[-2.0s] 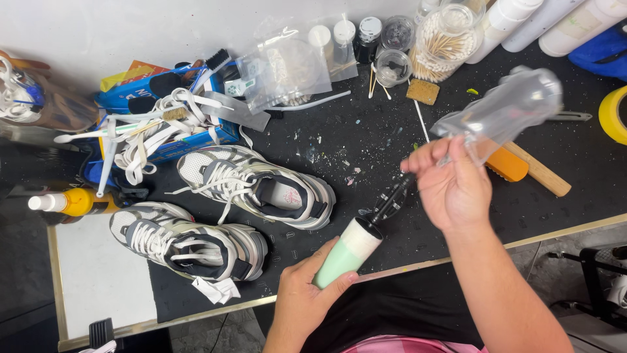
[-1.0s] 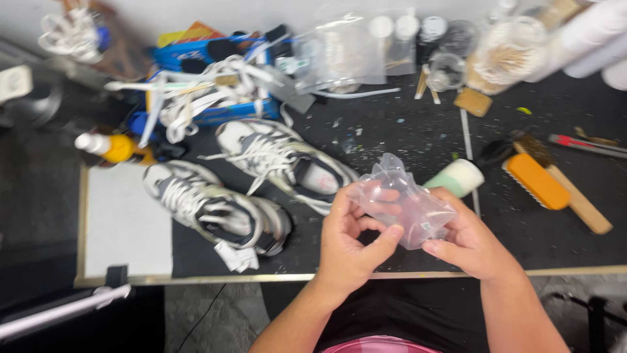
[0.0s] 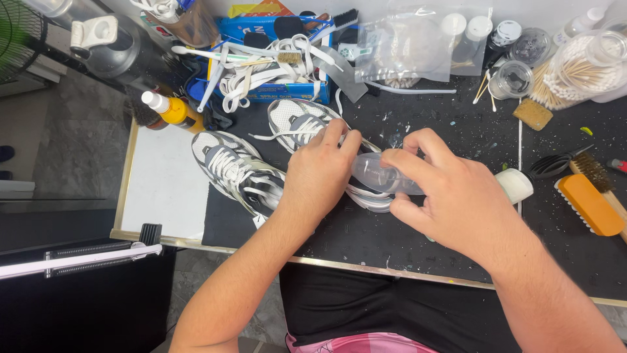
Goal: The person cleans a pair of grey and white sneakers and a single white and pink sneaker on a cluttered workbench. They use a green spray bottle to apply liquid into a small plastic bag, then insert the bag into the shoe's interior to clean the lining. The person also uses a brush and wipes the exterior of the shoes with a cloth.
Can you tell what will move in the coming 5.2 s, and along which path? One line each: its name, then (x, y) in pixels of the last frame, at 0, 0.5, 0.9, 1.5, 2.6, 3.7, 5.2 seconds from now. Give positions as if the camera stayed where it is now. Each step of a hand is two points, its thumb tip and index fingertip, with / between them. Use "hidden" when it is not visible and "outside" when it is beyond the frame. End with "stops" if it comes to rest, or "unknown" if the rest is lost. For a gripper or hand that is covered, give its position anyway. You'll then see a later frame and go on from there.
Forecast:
clear inflatable plastic bag: (385, 175) (366, 165) (363, 174) hidden hidden hidden hidden
grey and white sneaker: (330, 154) (331, 154) (335, 157) (346, 159) (375, 164) (403, 154) (408, 153)
left hand: (346, 158)/(350, 139) (346, 151)/(335, 139) (348, 153)/(339, 147) (370, 179)/(359, 171) (418, 160)/(414, 148) (382, 178)/(328, 139) (381, 176)/(334, 143)
right hand: (397, 202)/(385, 160) (380, 183)/(357, 163) (386, 182)/(361, 177) (385, 195)/(357, 147) (413, 156)/(410, 137) (409, 145)/(436, 111) (417, 148)/(422, 107)

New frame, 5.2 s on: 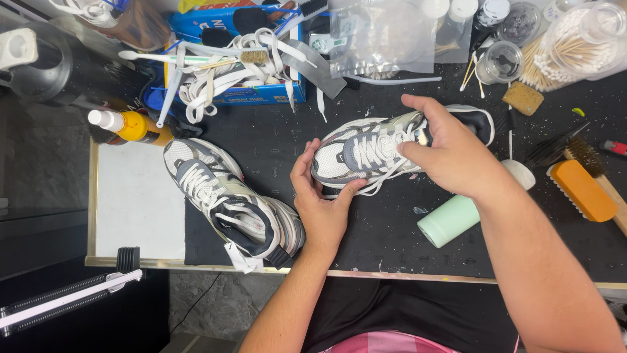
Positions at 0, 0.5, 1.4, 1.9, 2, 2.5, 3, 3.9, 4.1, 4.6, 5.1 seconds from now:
grey and white sneaker: (394, 147) (397, 149) (410, 146) (396, 150) (400, 155) (432, 163) (385, 156) (351, 170) (306, 167) (235, 173) (224, 173)
grey and white sneaker with white tag: (233, 203) (233, 203) (233, 203) (233, 203) (233, 203) hidden hidden (225, 211) (224, 216) (221, 239) (215, 238)
left hand: (366, 182)/(312, 150) (368, 182)/(317, 150) (380, 196)/(367, 182) (375, 208)/(366, 202) (398, 221)/(388, 213) (437, 173)/(447, 152) (431, 160)/(425, 159) (220, 225)/(178, 186) (239, 229)/(205, 198) (227, 230)/(195, 228) (220, 233)/(185, 228)
right hand: (403, 150)/(405, 102) (400, 146)/(389, 111) (467, 142)/(474, 121) (445, 163)/(449, 141) (447, 177)/(458, 141) (492, 166)/(497, 146) (480, 171)/(479, 158) (409, 211)/(418, 180) (349, 214)/(361, 185) (290, 203)/(281, 179) (324, 224)/(299, 186)

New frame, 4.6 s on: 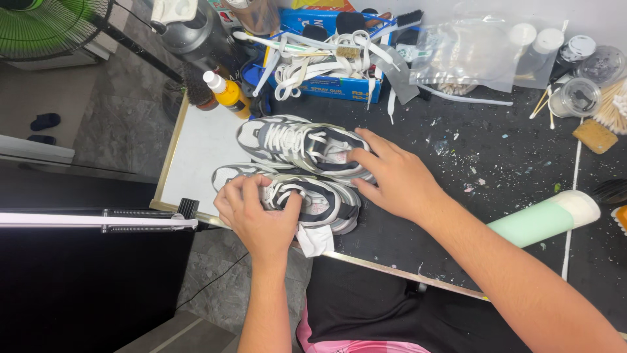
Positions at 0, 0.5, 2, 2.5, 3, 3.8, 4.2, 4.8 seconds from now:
mint green hand pump: (541, 221) (541, 221) (541, 221) (541, 221) (541, 221) (541, 221) (530, 219) outside
grey and white sneaker with white tag: (289, 198) (285, 197) (353, 194) stops
clear inflatable plastic bag: hidden hidden (495, 66) (497, 54) (500, 52) (436, 79) (495, 83) (570, 128)
left hand: (293, 193)/(269, 183) (285, 195)/(258, 182) (470, 86)/(480, 70) (486, 95)/(499, 73) (479, 80)/(489, 62) (419, 70)/(412, 60) (480, 101)/(476, 71) (550, 179)/(541, 136)
right hand: (354, 181)/(352, 157) (391, 199)/(381, 158) (609, 224)/outside unknown

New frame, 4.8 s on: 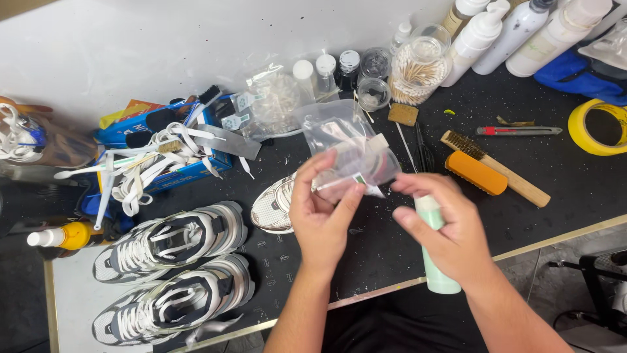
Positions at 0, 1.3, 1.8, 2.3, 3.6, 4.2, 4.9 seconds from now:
mint green hand pump: (436, 239) (435, 242) (437, 248) (433, 248) (417, 315) (406, 325) (391, 328)
clear inflatable plastic bag: (345, 145) (394, 233) (412, 213) (390, 235) (409, 180) (407, 187) (377, 206)
left hand: (356, 189)/(331, 160) (373, 251)/(381, 230) (376, 238)/(374, 225) (360, 223)/(354, 203) (362, 204)/(363, 194) (382, 228)/(381, 216) (371, 246)/(368, 236)
right hand: (397, 213)/(397, 188) (388, 252)/(389, 247) (392, 238)/(392, 235) (411, 204)/(412, 199) (411, 273)/(403, 243) (396, 269)/(393, 229) (393, 251)/(384, 233)

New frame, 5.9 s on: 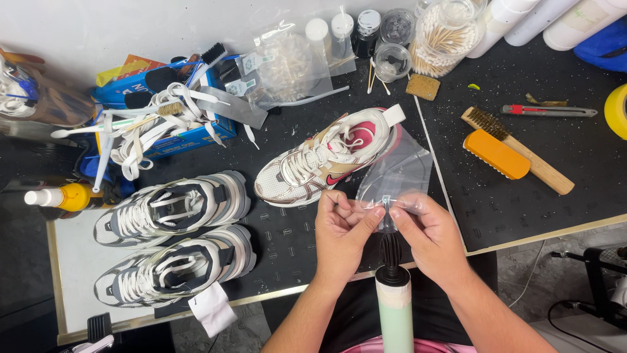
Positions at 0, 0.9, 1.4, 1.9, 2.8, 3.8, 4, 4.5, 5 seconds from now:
mint green hand pump: (395, 304) (402, 306) (410, 267) (376, 253) (339, 253) (356, 247) (351, 240) (324, 257) (324, 257)
clear inflatable plastic bag: (396, 176) (412, 183) (528, 141) (567, 106) (580, 85) (572, 97) (503, 115) (535, 108) (537, 111)
left hand: (377, 212)/(349, 207) (395, 229)/(362, 226) (407, 308)/(376, 252) (360, 289)/(347, 239) (338, 289)/(328, 241) (347, 284)/(339, 234) (346, 278)/(336, 233) (328, 288)/(321, 242) (326, 287)/(317, 242)
right hand: (394, 215)/(390, 212) (407, 222)/(390, 205) (480, 164)/(477, 192) (488, 142)/(486, 184) (514, 100)/(509, 147) (520, 106)/(517, 150) (453, 137)/(453, 174) (464, 130)/(459, 172) (464, 127)/(462, 166)

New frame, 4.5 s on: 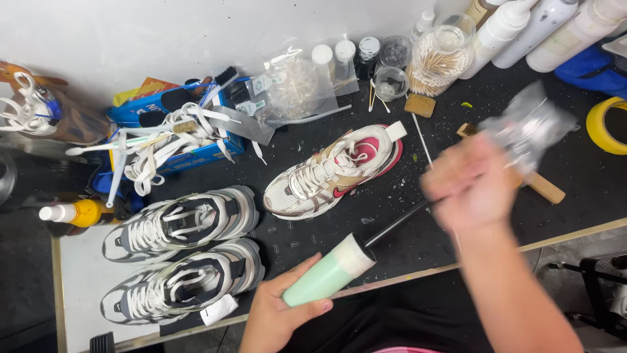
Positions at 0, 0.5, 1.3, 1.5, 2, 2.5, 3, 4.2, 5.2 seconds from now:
mint green hand pump: (333, 270) (333, 270) (345, 259) (346, 258) (352, 262) (357, 258) (358, 271) (439, 139) (456, 125)
white and pink sneaker: (332, 174) (332, 174) (332, 174) (332, 174) (332, 174) (332, 174) (332, 174) (332, 174) (350, 171)
clear inflatable plastic bag: (527, 127) (529, 130) (463, 157) (473, 150) (563, 103) (506, 166) (471, 174) (587, 172) (439, 163)
left hand: (336, 301)/(327, 255) (334, 301)/(324, 255) (344, 293)/(326, 246) (348, 292)/(329, 245) (352, 295)/(339, 250) (356, 295)/(341, 249) (396, 266)/(392, 218) (490, 124)/(493, 100) (345, 145)/(347, 147)
right hand: (462, 147)/(460, 186) (462, 145)/(462, 181) (480, 156)/(450, 139) (491, 169)/(439, 141) (501, 146)/(481, 175) (538, 178)/(476, 139) (483, 171)/(457, 166) (563, 190)/(607, 157) (440, 186)/(448, 153)

